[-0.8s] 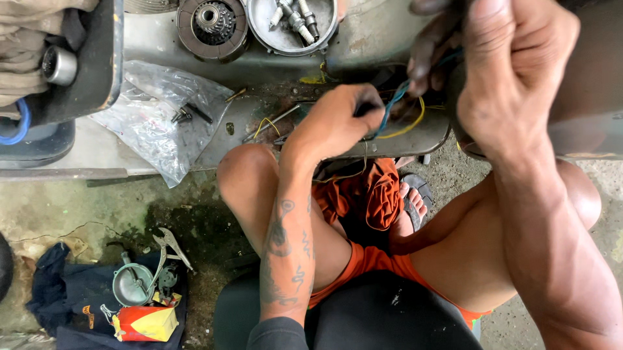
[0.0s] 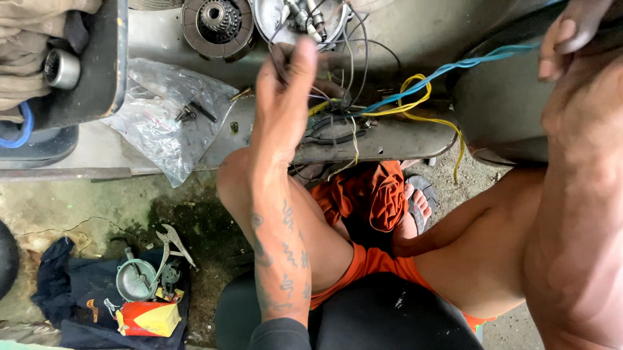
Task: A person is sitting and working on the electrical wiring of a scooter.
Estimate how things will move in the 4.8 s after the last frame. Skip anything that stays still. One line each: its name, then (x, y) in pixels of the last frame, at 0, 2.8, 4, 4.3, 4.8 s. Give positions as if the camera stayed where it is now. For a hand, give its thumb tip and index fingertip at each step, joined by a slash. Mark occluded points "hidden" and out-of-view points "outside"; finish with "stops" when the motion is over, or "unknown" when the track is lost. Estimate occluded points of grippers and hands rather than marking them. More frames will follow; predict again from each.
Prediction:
twisted blue wire: (453, 66) (252, 32) (289, 57) (309, 71) (358, 48)
bunch of thin gray and purple wires: (336, 68) (290, 76) (289, 76) (296, 72) (294, 63)
left hand: (305, 54)/(309, 66) (274, 48)/(287, 63) (274, 51)/(303, 60) (279, 54)/(318, 63) (255, 53)/(311, 34)
right hand: (590, 22)/(569, 39) outside (308, 68)/(325, 2) (313, 28)/(332, 45) (349, 36)/(382, 26)

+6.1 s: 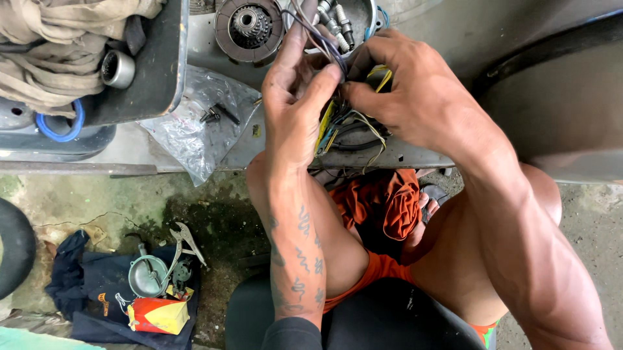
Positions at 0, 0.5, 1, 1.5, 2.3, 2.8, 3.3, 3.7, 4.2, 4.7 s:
bunch of thin gray and purple wires: (333, 56) (342, 53) (345, 56) (344, 58) (364, 84) (379, 48) (381, 45) (348, 41) (373, 53) (366, 47)
left hand: (336, 66)/(314, 2) (336, 53)/outside (348, 62)/(332, 12) (349, 64)/(347, 31) (331, 73)/(341, 56) (330, 52)/(317, 39) (371, 69)/(380, 54) (337, 59)/(347, 47) (377, 85)/(385, 80) (364, 70)/(364, 51)
right hand: (351, 85)/(357, 83) (355, 62)/(363, 72) (368, 45)/(379, 50) (337, 84)/(345, 82) outside/(461, 18) (392, 3)/outside (391, 0)/outside (378, 21)/(383, 22) (380, 19)/(365, 17) (382, 15)/(368, 21)

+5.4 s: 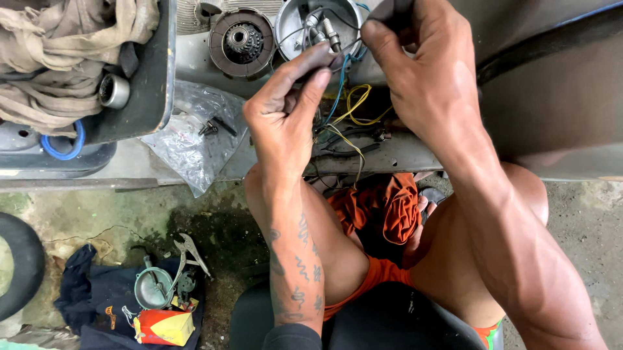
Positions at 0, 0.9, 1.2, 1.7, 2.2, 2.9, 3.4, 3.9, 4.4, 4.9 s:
bunch of thin gray and purple wires: (341, 58) (326, 54) (315, 66) (304, 83) (310, 78) (306, 79) (299, 89) (306, 83) (282, 91) (317, 75)
left hand: (328, 77)/(318, 49) (307, 71)/(306, 49) (296, 71)/(302, 51) (278, 72)/(282, 54) (278, 67)/(285, 49) (278, 68)/(284, 47) (274, 67)/(281, 46) (285, 63)/(291, 43) (251, 61)/(251, 41) (315, 72)/(287, 18)
right hand: (370, 29)/(373, 31) (340, 65)/(346, 57) (340, 81)/(358, 86) (300, 106)/(295, 117) (299, 109)/(315, 123) (299, 119)/(302, 120) (301, 110)/(309, 109) (327, 109)/(348, 115) (365, 139)/(388, 137) (337, 72)/(353, 90)

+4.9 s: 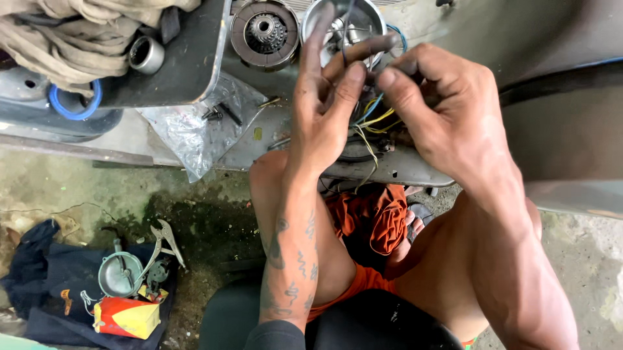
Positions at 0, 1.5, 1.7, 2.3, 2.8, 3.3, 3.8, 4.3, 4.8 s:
bunch of thin gray and purple wires: (360, 73) (365, 68) (354, 60) (361, 71) (389, 49) (387, 102) (369, 47) (369, 73) (363, 71)
left hand: (358, 69)/(339, 13) (359, 83)/(375, 51) (342, 69)/(355, 62) (321, 64)/(326, 73) (331, 68)/(333, 85) (312, 58)/(327, 62) (334, 68)/(346, 48) (365, 82)/(362, 69) (365, 72)/(375, 47)
right hand: (383, 73)/(393, 93) (375, 95)/(387, 82) (380, 87)/(388, 97) (441, 55)/(395, 60) (528, 33)/(492, 49) outside (426, 46)/(403, 27) (395, 91)/(367, 58) (407, 57)/(395, 34)

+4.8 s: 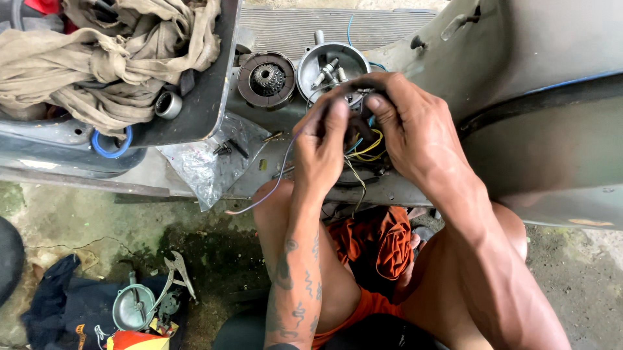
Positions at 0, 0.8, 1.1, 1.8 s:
bunch of thin gray and purple wires: (341, 109) (312, 152) (290, 133) (330, 119)
left hand: (342, 109)/(351, 89) (221, 113)/(242, 108) (263, 113)/(294, 124) (319, 119)/(329, 100)
right hand: (372, 97)/(362, 80) (409, 72)/(399, 104) (353, 128)/(352, 125) (322, 141)/(338, 155)

